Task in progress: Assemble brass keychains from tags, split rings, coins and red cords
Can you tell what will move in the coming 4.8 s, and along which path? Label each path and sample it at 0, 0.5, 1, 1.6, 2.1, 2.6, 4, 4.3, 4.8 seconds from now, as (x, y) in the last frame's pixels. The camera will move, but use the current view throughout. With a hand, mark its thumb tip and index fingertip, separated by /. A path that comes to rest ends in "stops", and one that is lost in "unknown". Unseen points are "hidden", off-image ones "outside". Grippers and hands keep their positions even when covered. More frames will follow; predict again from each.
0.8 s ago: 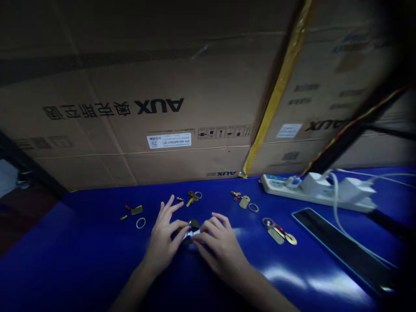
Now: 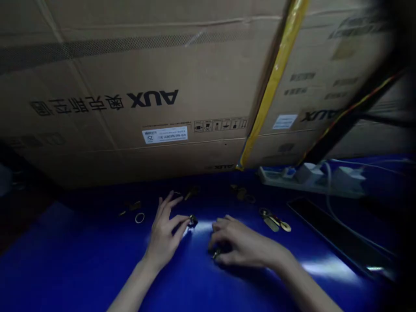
split ring with brass charms: (192, 221) (198, 224) (201, 229) (200, 232) (199, 235) hidden (274, 223) stops
metal split ring: (251, 198) (251, 198) (251, 198) (251, 198) (251, 198) (251, 198) hidden (213, 253) (195, 226)
left hand: (185, 219)/(190, 220) (190, 225)/(196, 224) (194, 227)/(200, 228) (199, 243)/(195, 254) (192, 225)/(194, 234) (201, 241)/(203, 245) (169, 227)/(172, 233) (188, 251)/(193, 241) (193, 231)/(199, 226)
right hand: (219, 256)/(212, 253) (209, 224)/(208, 226) (206, 225)/(200, 213) (202, 244)/(202, 247) (208, 227)/(195, 250) (257, 212)/(257, 220) (188, 245)/(195, 239) (218, 249)/(213, 247) (196, 223)/(200, 227)

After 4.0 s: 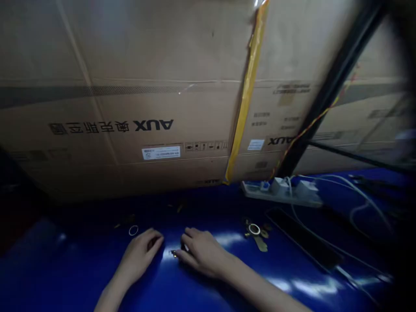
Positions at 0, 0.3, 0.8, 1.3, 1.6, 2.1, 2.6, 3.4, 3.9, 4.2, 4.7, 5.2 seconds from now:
metal split ring: hidden (202, 261) (187, 234) (170, 226) (176, 232) (180, 232) (183, 234) (167, 221) (179, 230) (180, 229) (180, 230) (179, 233)
narrow brass tag: hidden hidden (180, 255) (180, 255) (180, 255) (180, 255) (180, 255) (180, 254) (185, 242) (184, 242) (184, 243) hidden
left hand: (163, 236)/(165, 243) (180, 259)/(184, 249) (184, 237)/(190, 233) (172, 225)/(171, 228) (174, 231)/(175, 234) (173, 232)/(177, 232) (178, 235)/(181, 237) (163, 219)/(164, 225) (173, 230)/(178, 230) (174, 232)/(180, 232) (172, 229)/(176, 230) (171, 229)/(176, 230)
right hand: (180, 252)/(186, 247) (206, 255)/(202, 254) (187, 229)/(190, 234) (186, 245)/(185, 244) (188, 258)/(184, 258) (189, 232)/(188, 234) (190, 230)/(188, 231) (173, 256)/(171, 249) (187, 226)/(184, 226) (187, 227)/(184, 226) (187, 229)/(184, 223) (186, 234)/(184, 236)

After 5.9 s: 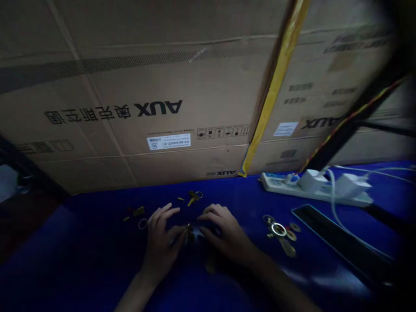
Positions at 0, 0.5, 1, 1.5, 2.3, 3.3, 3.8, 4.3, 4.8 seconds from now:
metal split ring: (190, 231) (189, 230) (195, 233) (192, 229) (187, 238) (241, 230) (265, 226) stops
metal split ring: (198, 195) (198, 195) (198, 195) (198, 195) (198, 195) (198, 195) (207, 220) (221, 258) (208, 244)
left hand: (182, 228)/(188, 228) (183, 227)/(187, 228) (187, 233)/(193, 233) (185, 229)/(189, 233) (185, 224)/(189, 231) (199, 244)/(203, 247) (168, 213)/(173, 214) (197, 248)/(194, 243) (212, 267)/(208, 253)
right hand: (203, 228)/(198, 222) (201, 250)/(200, 254) (199, 226)/(198, 230) (198, 228)/(194, 224) (185, 247)/(179, 249) (248, 218)/(252, 215) (184, 219)/(176, 209) (219, 267)/(208, 248) (222, 248)/(219, 253)

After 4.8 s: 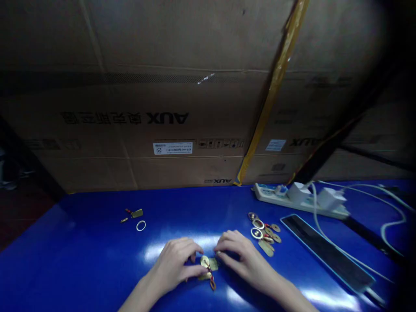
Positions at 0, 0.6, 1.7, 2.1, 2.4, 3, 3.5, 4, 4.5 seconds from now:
metal split ring: (204, 247) (192, 233) (189, 232) (191, 235) (190, 236) (192, 234) (195, 234) (194, 235) hidden
brass coin with red cord: (205, 262) (205, 262) (205, 262) (205, 262) (205, 260) (201, 251) hidden hidden hidden
left hand: (208, 270)/(204, 257) (190, 231)/(191, 235) (185, 232)/(189, 231) (186, 233)/(189, 232) (186, 233)/(189, 233) (186, 235)/(190, 234) (188, 239)/(194, 240) (194, 243)/(197, 245) (195, 242)/(197, 246)
right hand: (218, 251)/(215, 256) (195, 232)/(193, 240) (214, 252)/(212, 251) (223, 264)/(218, 261) (216, 278)/(205, 280) (201, 244)/(196, 247) (200, 231)/(195, 232) (201, 236)/(192, 230) (203, 234)/(196, 233)

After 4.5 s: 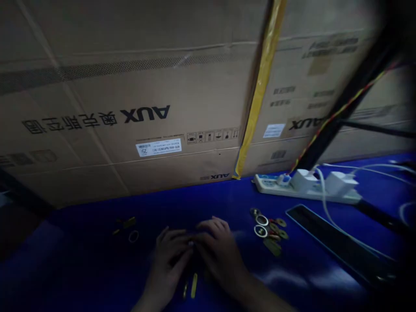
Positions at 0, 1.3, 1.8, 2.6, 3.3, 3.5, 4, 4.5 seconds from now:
brass coin with red cord: hidden (196, 245) (186, 255) (192, 250) (196, 247) (196, 246) hidden hidden
narrow brass tag: (194, 285) (194, 285) (194, 285) (193, 248) hidden hidden hidden hidden
left hand: (192, 250)/(194, 253) (190, 247)/(193, 252) (185, 243)/(188, 247) (185, 246)/(193, 243) (186, 248)/(193, 246) (186, 248)/(193, 245) (189, 251)/(196, 248) (192, 253)/(199, 253)
right hand: (199, 239)/(191, 239) (198, 234)/(197, 242) (197, 247)/(194, 250) (199, 236)/(197, 236) (217, 247)/(215, 247) (227, 278)/(225, 269) (205, 242)/(204, 244) (202, 240)/(199, 239)

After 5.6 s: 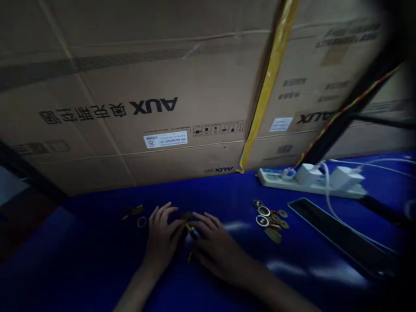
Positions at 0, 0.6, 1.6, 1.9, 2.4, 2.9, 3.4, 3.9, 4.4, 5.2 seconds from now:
metal split ring: (187, 223) (197, 231) (201, 229) (202, 228) (238, 249) hidden hidden hidden hidden hidden
metal split ring: (142, 222) (142, 222) (142, 222) (142, 222) (143, 222) (166, 235) (199, 254) (201, 239) (202, 225) (200, 227)
brass tag and coin with red cord: (136, 210) (136, 210) (136, 210) (136, 210) (138, 210) (173, 225) (219, 244) (219, 244) hidden hidden
small brass gourd charm: (125, 218) (125, 218) (125, 218) (125, 218) (125, 218) (125, 218) (125, 218) (125, 218) (155, 225) (205, 238)
left hand: (180, 225)/(186, 222) (191, 234)/(198, 232) (203, 237)/(201, 244) (202, 226)/(198, 234) (146, 209)/(142, 196) (183, 233)/(188, 217) (201, 259)/(204, 229) (202, 250)/(203, 254) (204, 229)/(204, 232) (199, 229)/(204, 229)
right hand: (197, 252)/(192, 250) (206, 228)/(202, 228) (201, 235)/(205, 244) (206, 228)/(199, 243) (242, 203)/(237, 207) (256, 219)/(249, 211) (240, 250)/(231, 233) (230, 231)/(226, 230) (206, 223)/(205, 227) (211, 220)/(210, 223)

